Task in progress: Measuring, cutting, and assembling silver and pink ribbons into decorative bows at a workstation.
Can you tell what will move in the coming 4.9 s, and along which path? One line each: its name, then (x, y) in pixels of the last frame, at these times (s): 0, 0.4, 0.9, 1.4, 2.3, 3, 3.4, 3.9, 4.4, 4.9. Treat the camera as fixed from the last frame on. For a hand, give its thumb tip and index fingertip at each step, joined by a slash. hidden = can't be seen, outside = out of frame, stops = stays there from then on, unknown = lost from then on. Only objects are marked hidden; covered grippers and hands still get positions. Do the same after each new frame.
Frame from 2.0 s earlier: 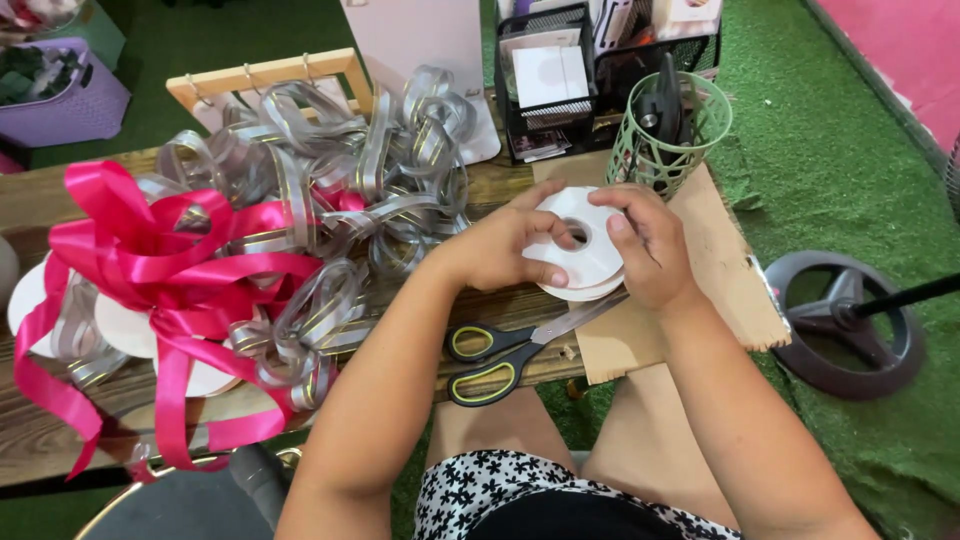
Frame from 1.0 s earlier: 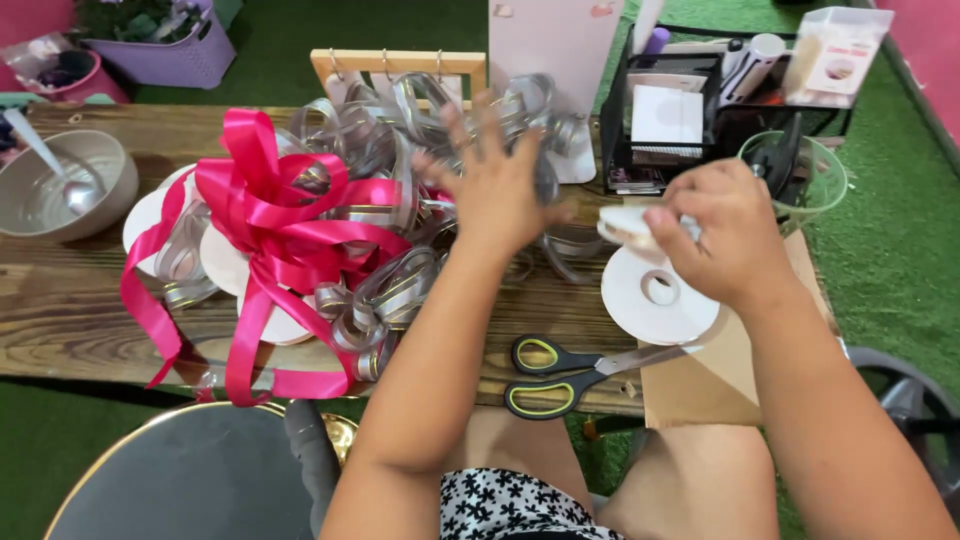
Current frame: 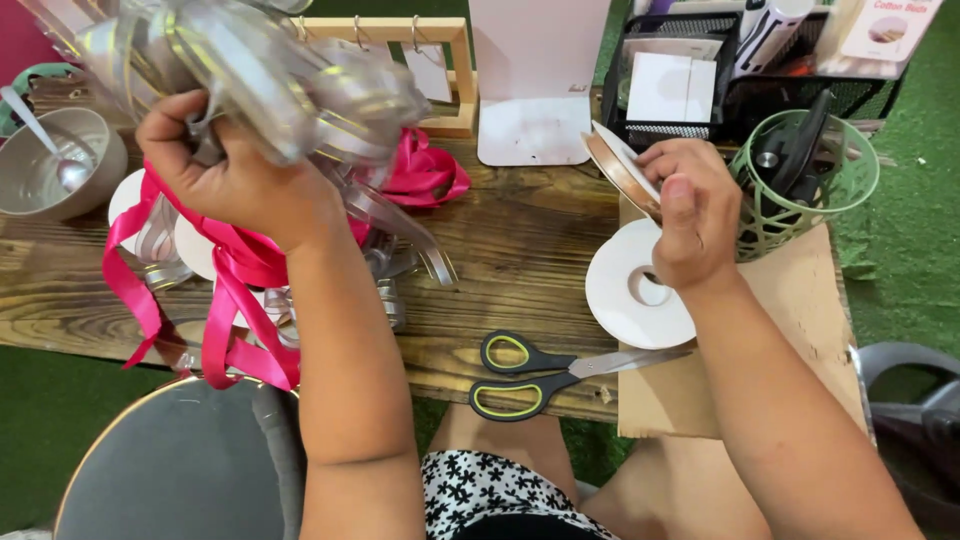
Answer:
thin white spool of copper ribbon: (624, 170) (629, 170) (623, 172) (622, 177) (583, 262) (586, 226) (585, 219) (656, 293) (650, 302) (650, 302)
tangled bunch of silver ribbon: (255, 83) (409, 102) (478, 163) (490, 170) (490, 170) (468, 187) (466, 178) (466, 178) (450, 146) (437, 168)
loose hot pink satin ribbon: (415, 170) (415, 170) (415, 170) (403, 160) (457, 150) (371, 179) (380, 180) (380, 180) (335, 163) (345, 177)
white spool of light pink ribbon: hidden hidden hidden hidden (547, 188) (661, 151) (671, 156) (705, 151) (675, 145) (625, 178)
left hand: (224, 112)/(207, 111) (389, 123)/(391, 92) (399, 169)/(387, 154) (384, 190)/(356, 155) (492, 156)/(504, 117) (563, 190)/(540, 145) (605, 267)/(609, 202) (597, 339)/(664, 321) (509, 189)/(471, 193) (594, 195)/(580, 114)
right hand: (680, 177)/(646, 189) (693, 180)/(650, 185) (697, 180)/(651, 191) (684, 179)/(647, 189) (580, 247)/(587, 184) (679, 174)/(714, 142) (713, 179)/(736, 147) (751, 175)/(783, 126) (741, 178)/(736, 124) (661, 227)/(660, 168)

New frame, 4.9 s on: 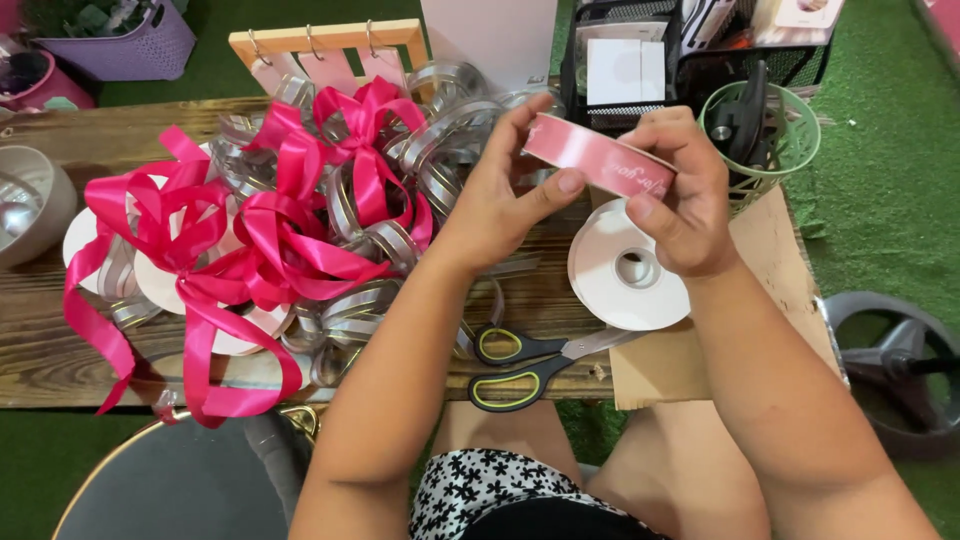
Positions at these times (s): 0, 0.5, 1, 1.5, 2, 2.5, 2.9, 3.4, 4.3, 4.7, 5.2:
white spool of light pink ribbon: (598, 158) (563, 166) (583, 162) (576, 158) (578, 158) (576, 156) (572, 150) (579, 135) (570, 147) stops
left hand: (572, 176)/(548, 101) (582, 198)/(517, 82) (601, 223)/(552, 96) (579, 219)/(516, 75) (574, 213)/(522, 82) (577, 211)/(521, 90) (585, 204)/(517, 93) (568, 174)/(521, 101) (567, 189)/(532, 162) (573, 191)/(531, 133) (572, 188)/(524, 131)
right hand: (639, 200)/(630, 145) (598, 238)/(579, 153) (578, 210)/(589, 136) (566, 211)/(568, 150) (562, 212)/(566, 154) (564, 209)/(568, 154) (569, 203)/(576, 146) (590, 189)/(597, 142) (569, 200)/(579, 162) (569, 202)/(579, 171) (568, 201)/(579, 172)

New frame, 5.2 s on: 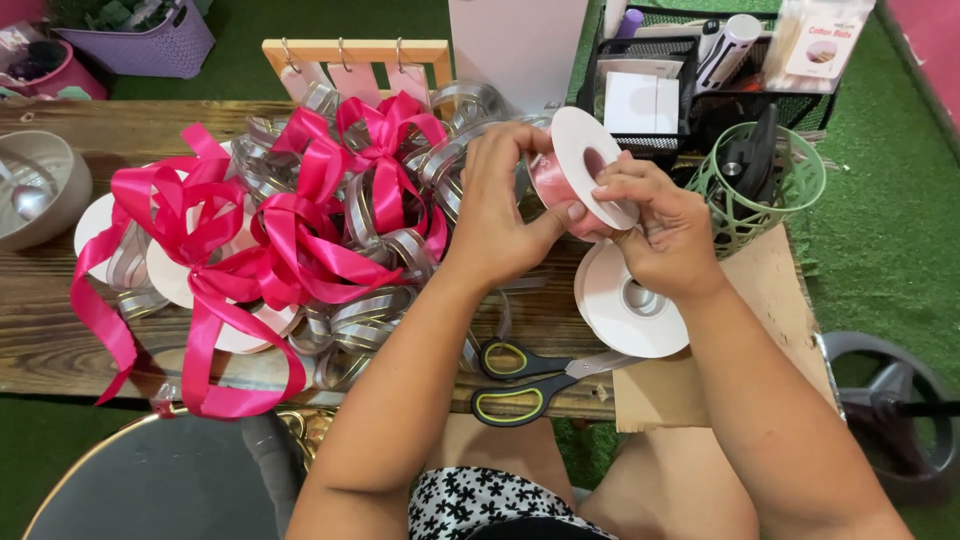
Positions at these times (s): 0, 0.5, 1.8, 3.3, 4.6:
white spool of light pink ribbon: (583, 172) (579, 179) (594, 185) (626, 209) (605, 168)
left hand: (588, 211)/(545, 154) (551, 169)/(540, 133) (536, 157)/(540, 178) (592, 200)/(558, 169) (596, 218)/(595, 177)
right hand: (582, 223)/(594, 196) (581, 227)/(590, 198) (604, 225)/(603, 178) (617, 203)/(613, 188) (606, 221)/(619, 163)

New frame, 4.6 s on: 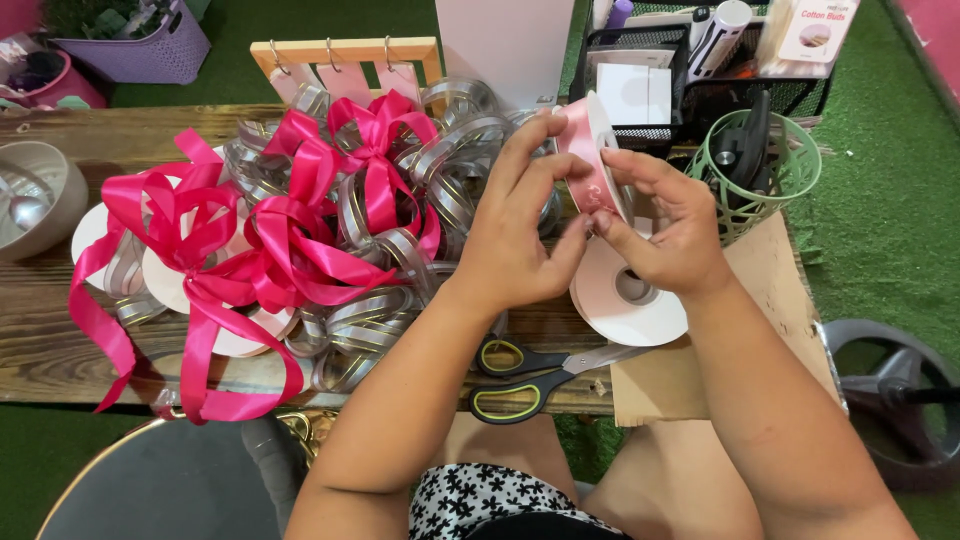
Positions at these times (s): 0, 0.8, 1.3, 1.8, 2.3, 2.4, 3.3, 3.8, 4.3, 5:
left hand: (583, 214)/(581, 172) (583, 189)/(571, 183) (588, 188)/(575, 175) (592, 187)/(583, 168) (576, 171)/(575, 168) (572, 172)/(568, 173) (580, 192)/(572, 203) (583, 189)/(582, 191) (575, 179)/(557, 188) (567, 184)/(552, 181)
right hand: (596, 216)/(607, 157) (586, 215)/(591, 160) (596, 213)/(596, 158) (588, 210)/(600, 155) (582, 213)/(594, 158) (583, 213)/(593, 158) (587, 211)/(602, 149) (590, 207)/(608, 143) (577, 219)/(589, 159) (577, 219)/(585, 163)

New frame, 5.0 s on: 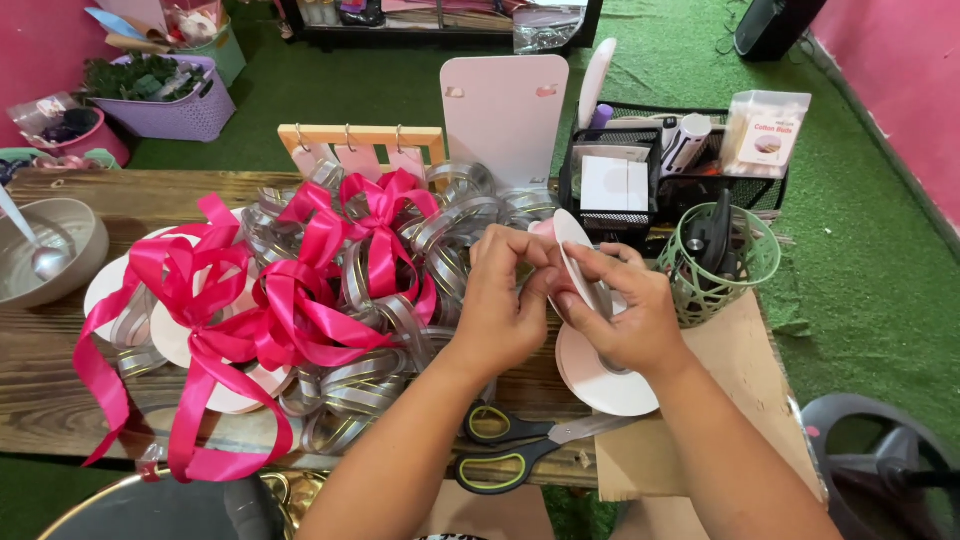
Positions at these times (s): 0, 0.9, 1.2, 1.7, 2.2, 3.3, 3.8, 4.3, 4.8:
white spool of light pink ribbon: (573, 264) (577, 275) (575, 271) (568, 267) (569, 271) (627, 235) (618, 240) (611, 243) (609, 242)
left hand: (553, 269)/(539, 267) (561, 272)/(534, 259) (557, 273)/(528, 265) (555, 273)/(510, 249) (563, 274)/(509, 253) (588, 320)/(569, 282) (593, 357)/(584, 311) (584, 358)/(593, 327) (585, 340)/(581, 300)
right hand: (564, 298)/(570, 250) (569, 301)/(564, 251) (562, 301)/(562, 255) (561, 295)/(555, 260) (558, 299)/(551, 264) (636, 252)/(649, 216) (621, 254)/(634, 221) (611, 255)/(624, 219) (613, 256)/(625, 221)

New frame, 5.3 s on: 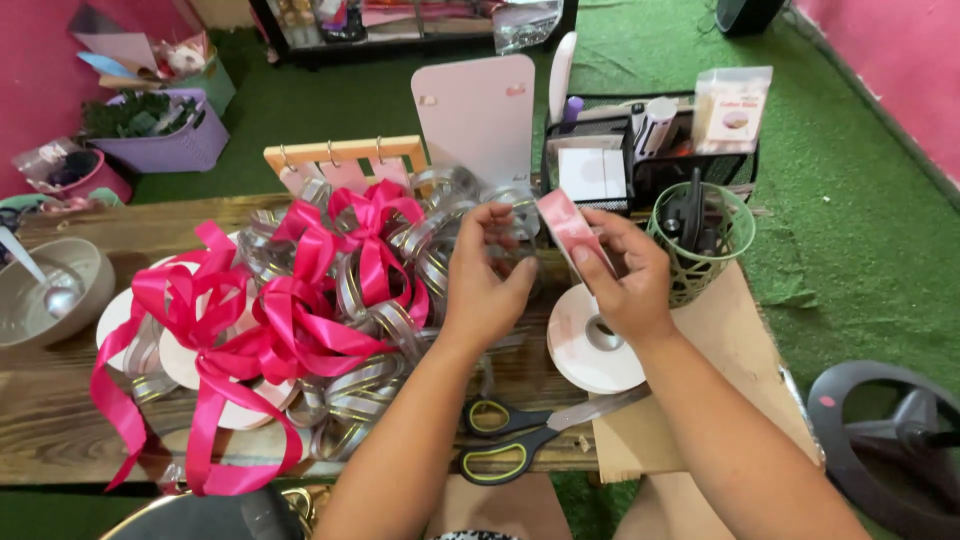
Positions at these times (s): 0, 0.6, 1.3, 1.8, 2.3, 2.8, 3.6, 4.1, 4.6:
tangled bunch of silver ribbon: (427, 252) (427, 252) (427, 252) (427, 252) (427, 252) (427, 252) (427, 252) (427, 252) (457, 238)
white spool of light pink ribbon: (576, 240) (553, 266) (437, 216) (296, 257) (436, 316) (491, 310) (498, 339) (497, 344) (490, 343)
left hand: (530, 262)/(510, 212) (532, 268)/(527, 216) (432, 220)/(394, 194) (274, 216)/(308, 164) (428, 311)/(509, 201) (493, 297)/(531, 195) (486, 337)/(521, 241) (486, 334)/(523, 288) (512, 255)/(512, 241)
right hand: (578, 248)/(584, 214) (585, 252)/(561, 234) (637, 219)/(591, 221) (567, 264)/(569, 243) (541, 271)/(571, 200) (540, 324)/(517, 292) (634, 222)/(614, 205) (643, 224)/(627, 199) (606, 238)/(607, 197)

